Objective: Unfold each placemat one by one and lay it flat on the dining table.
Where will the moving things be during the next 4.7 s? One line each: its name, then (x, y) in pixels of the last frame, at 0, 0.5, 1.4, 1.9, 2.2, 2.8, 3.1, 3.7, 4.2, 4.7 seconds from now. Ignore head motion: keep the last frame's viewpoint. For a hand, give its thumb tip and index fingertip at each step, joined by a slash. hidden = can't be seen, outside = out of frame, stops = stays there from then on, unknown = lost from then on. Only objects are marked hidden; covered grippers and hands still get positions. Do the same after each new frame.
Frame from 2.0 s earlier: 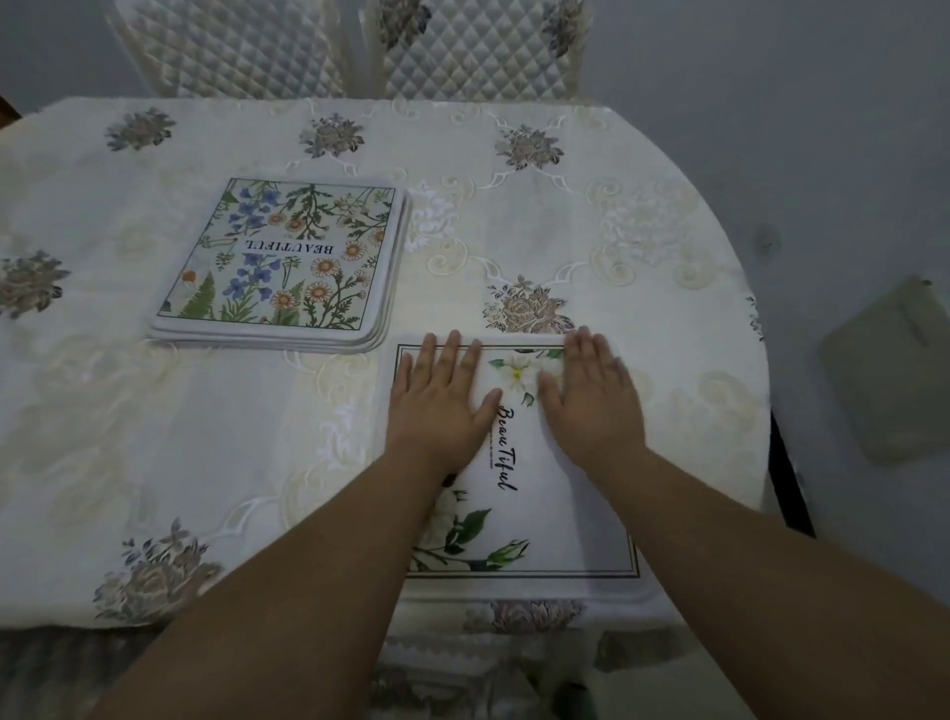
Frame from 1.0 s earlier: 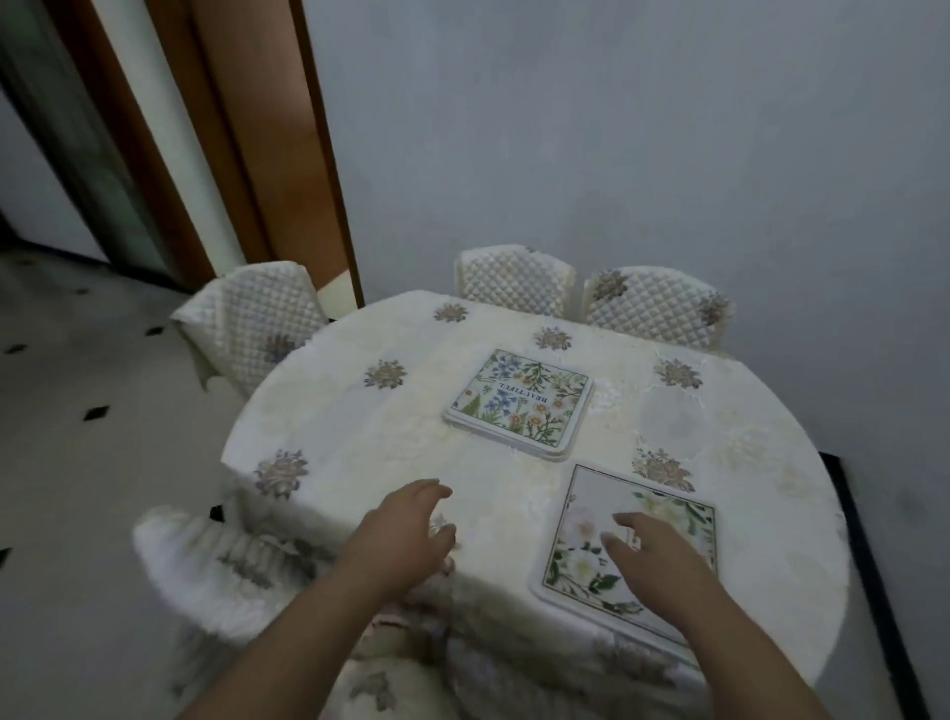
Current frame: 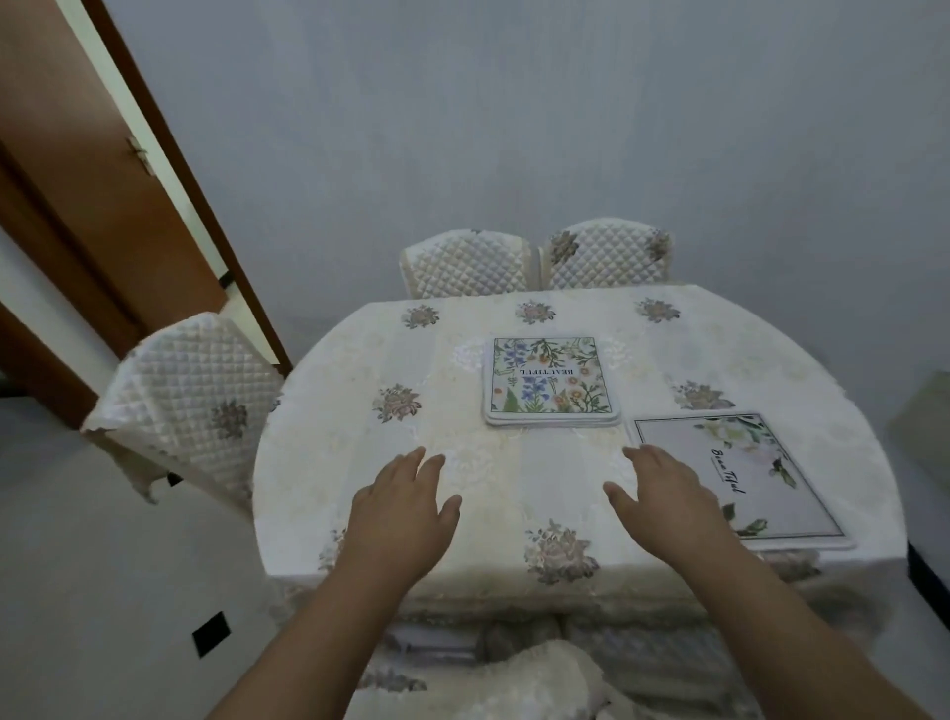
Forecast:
wildflower placemat with BEAUTIFUL lettering: (548, 376) (548, 376) (530, 397) (436, 489) (430, 498) (439, 491) (438, 491) (443, 497) stops
left hand: (457, 490)/(440, 447) (492, 422)/(482, 401) (490, 404)/(499, 390) (383, 505)/(393, 488) (371, 521)/(377, 496) (375, 510)/(379, 488) (390, 504)/(392, 470) (403, 468)/(397, 443) (421, 471)/(414, 443) (414, 451)/(398, 428)
right hand: (609, 479)/(629, 446) (581, 415)/(598, 403) (593, 410)/(582, 401) (505, 524)/(498, 505) (498, 538)/(492, 515) (502, 532)/(498, 509) (462, 519)/(475, 491) (491, 457)/(509, 450) (475, 436)/(496, 416) (487, 445)/(505, 422)

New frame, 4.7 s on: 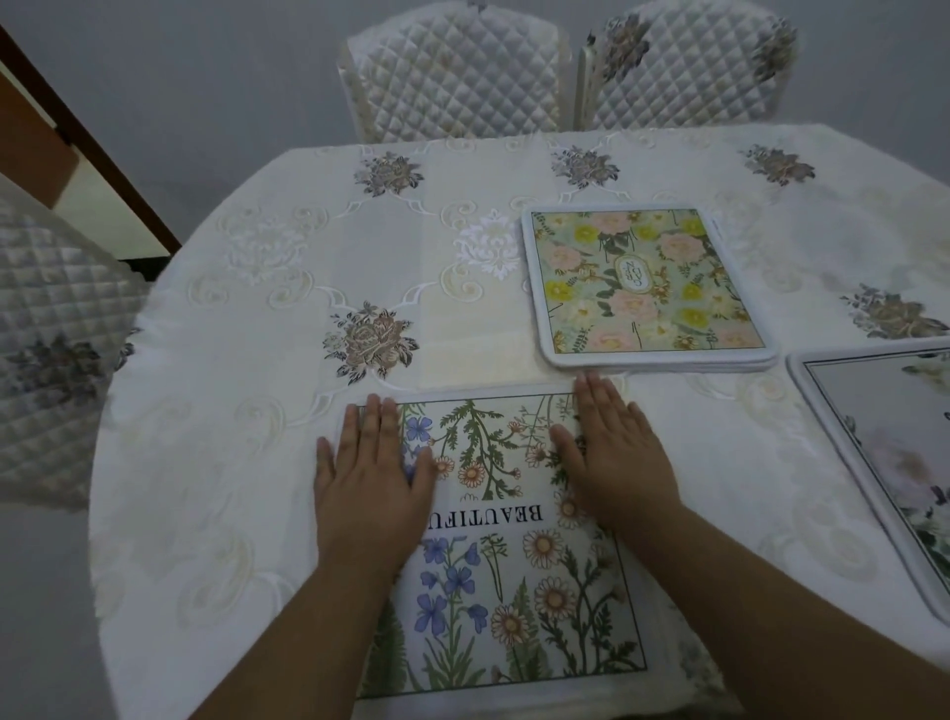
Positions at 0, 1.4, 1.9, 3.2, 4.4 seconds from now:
green placemat with yellow and pink flowers: (635, 275) (612, 372) hidden hidden outside
left hand: (425, 449)/(383, 399) (536, 459)/(527, 377) unknown
right hand: (561, 427)/(584, 377) (750, 440)/(713, 400) unknown

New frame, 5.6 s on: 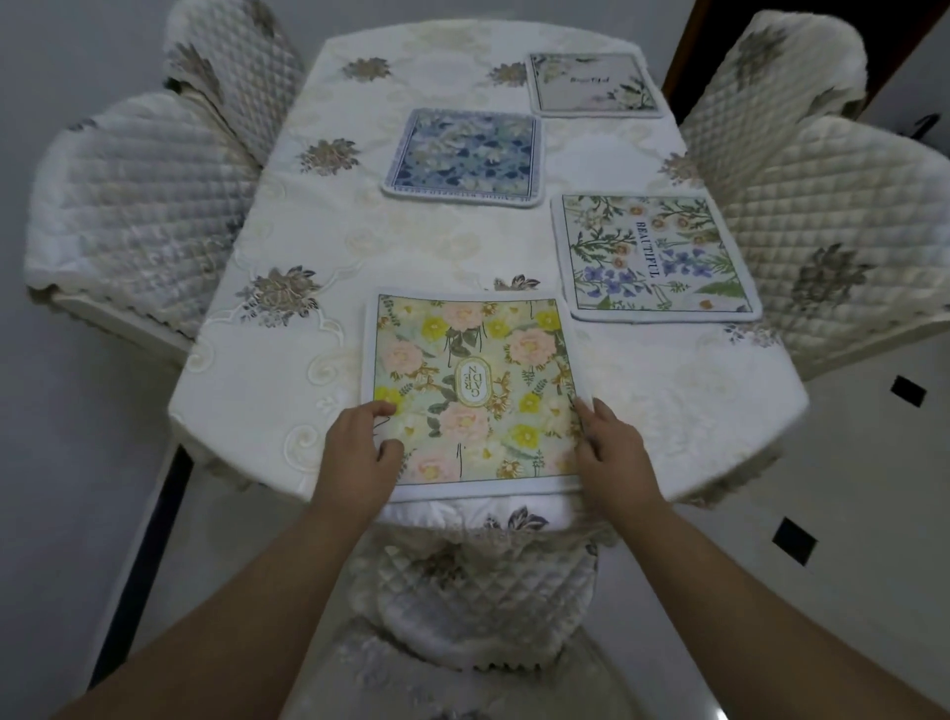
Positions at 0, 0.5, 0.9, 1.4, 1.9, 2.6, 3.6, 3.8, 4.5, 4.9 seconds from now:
left hand: (388, 442)/(390, 416) (391, 443)/(390, 404) (410, 437)/(398, 392) (409, 439)/(395, 390) (466, 346)/(456, 306) (462, 338)/(425, 306) (470, 347)/(448, 309) (470, 347)/(448, 308) (463, 340)/(422, 307) (275, 424)/(250, 358)
right hand: (588, 443)/(577, 402) (572, 447)/(576, 405) (582, 449)/(581, 412) (517, 456)/(532, 401) (526, 347)/(550, 316) (524, 322)/(561, 289) (599, 331)/(607, 327) (600, 327)/(601, 335) (538, 305)/(565, 276) (467, 390)/(504, 321)

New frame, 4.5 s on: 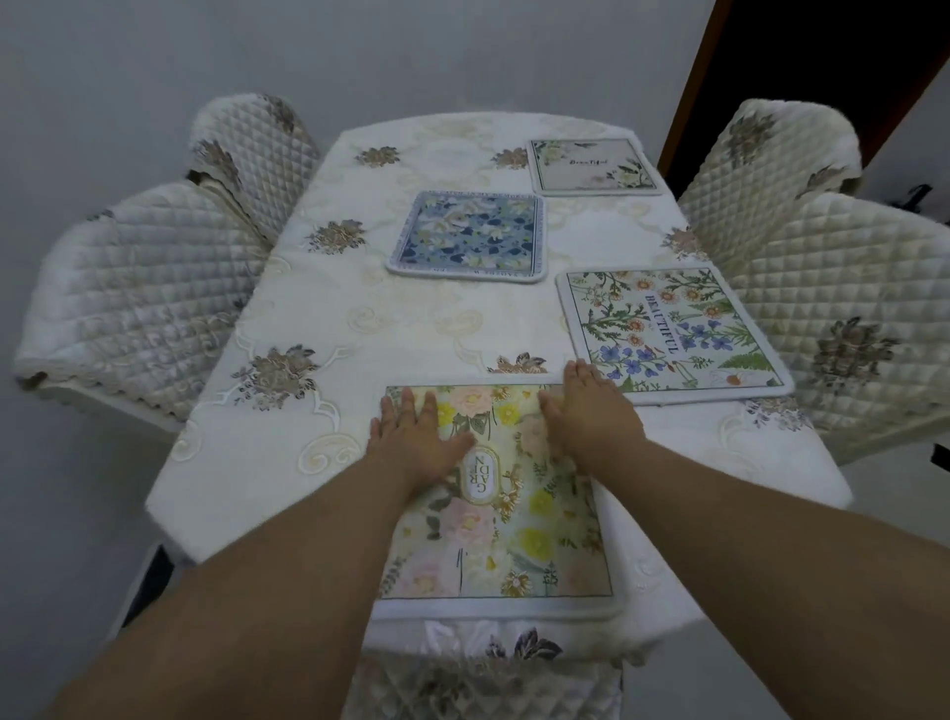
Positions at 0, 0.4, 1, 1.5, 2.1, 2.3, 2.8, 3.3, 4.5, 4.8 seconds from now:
blue floral placemat with text border: (472, 233) (472, 233) (472, 233) (472, 233) (472, 233) (472, 233) (472, 233) (472, 233) (454, 191) (436, 193)
left hand: (464, 425)/(422, 388) (217, 582)/(204, 486) unknown
right hand: (543, 388)/(571, 356) (453, 531)/(501, 431) unknown

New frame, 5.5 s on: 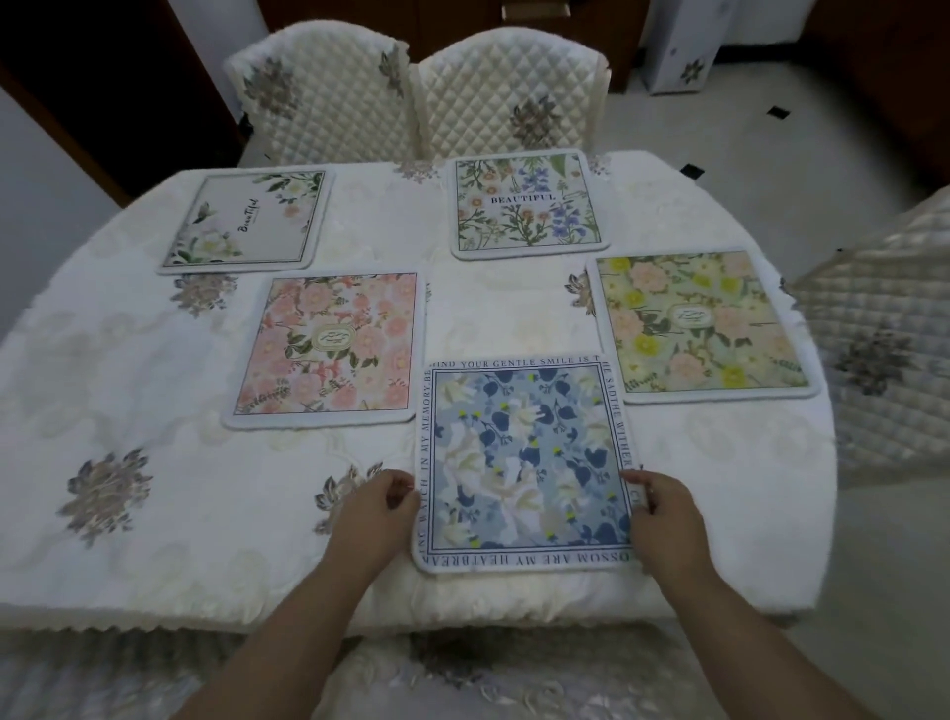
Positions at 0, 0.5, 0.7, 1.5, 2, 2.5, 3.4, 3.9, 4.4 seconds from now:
pink floral placemat: (334, 340) (334, 340) (331, 338) (321, 336) (321, 336) (321, 336) (308, 337) (304, 362) (261, 395)
left hand: (415, 492)/(412, 486) (411, 445)/(411, 422) (406, 446)/(409, 419) (459, 497)/(455, 459) (489, 514)/(482, 464) (499, 424)/(474, 381) (269, 384)/(225, 360) (227, 385)/(219, 364) (168, 487)/(141, 419)
right hand: (641, 513)/(623, 475) (646, 516)/(622, 477) (645, 517)/(621, 477) (625, 507)/(599, 479) (568, 533)/(590, 474) (520, 405)/(540, 370) (353, 403)/(377, 368) (397, 404)/(387, 366) (447, 444)/(412, 384)

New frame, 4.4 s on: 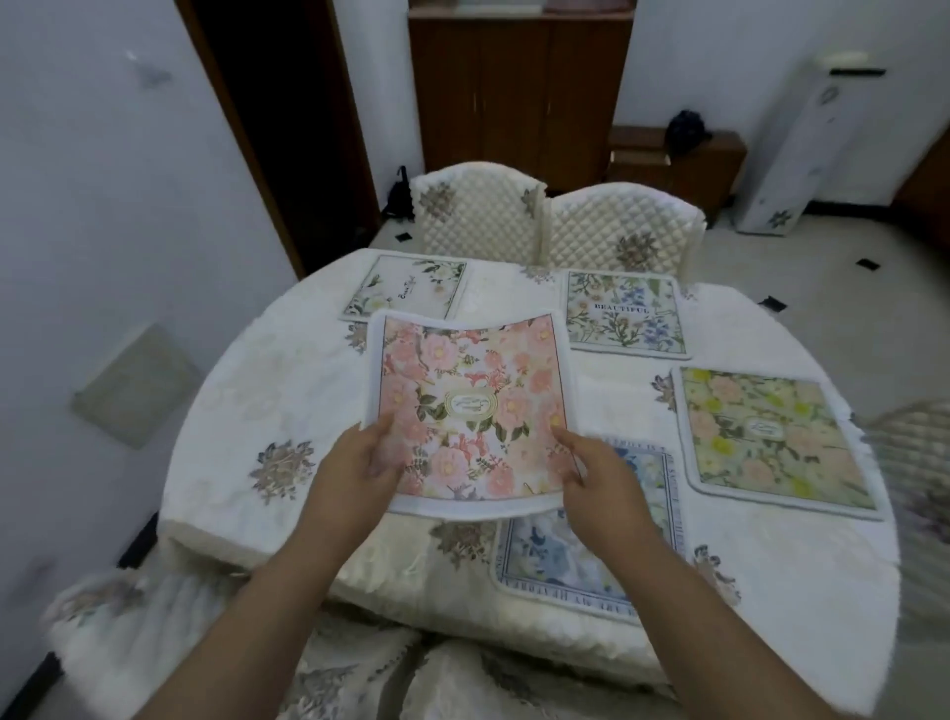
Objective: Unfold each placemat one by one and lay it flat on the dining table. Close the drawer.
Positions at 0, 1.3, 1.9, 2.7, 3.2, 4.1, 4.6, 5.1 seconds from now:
pink floral placemat: (472, 405) (313, 446) (324, 448) (334, 442) stops
left hand: (401, 451)/(391, 407) (239, 510)/(249, 467) (247, 513)/(258, 491) (316, 453)/(319, 424) (356, 431)/(349, 396) (275, 356)/(287, 340) (48, 327)/(81, 304) outside
right hand: (573, 467)/(556, 422) (377, 533)/(401, 498) (336, 536)/(361, 505) (359, 469)/(397, 450) (385, 433)/(416, 410) (283, 351)/(337, 336) (106, 325)/(190, 286) outside

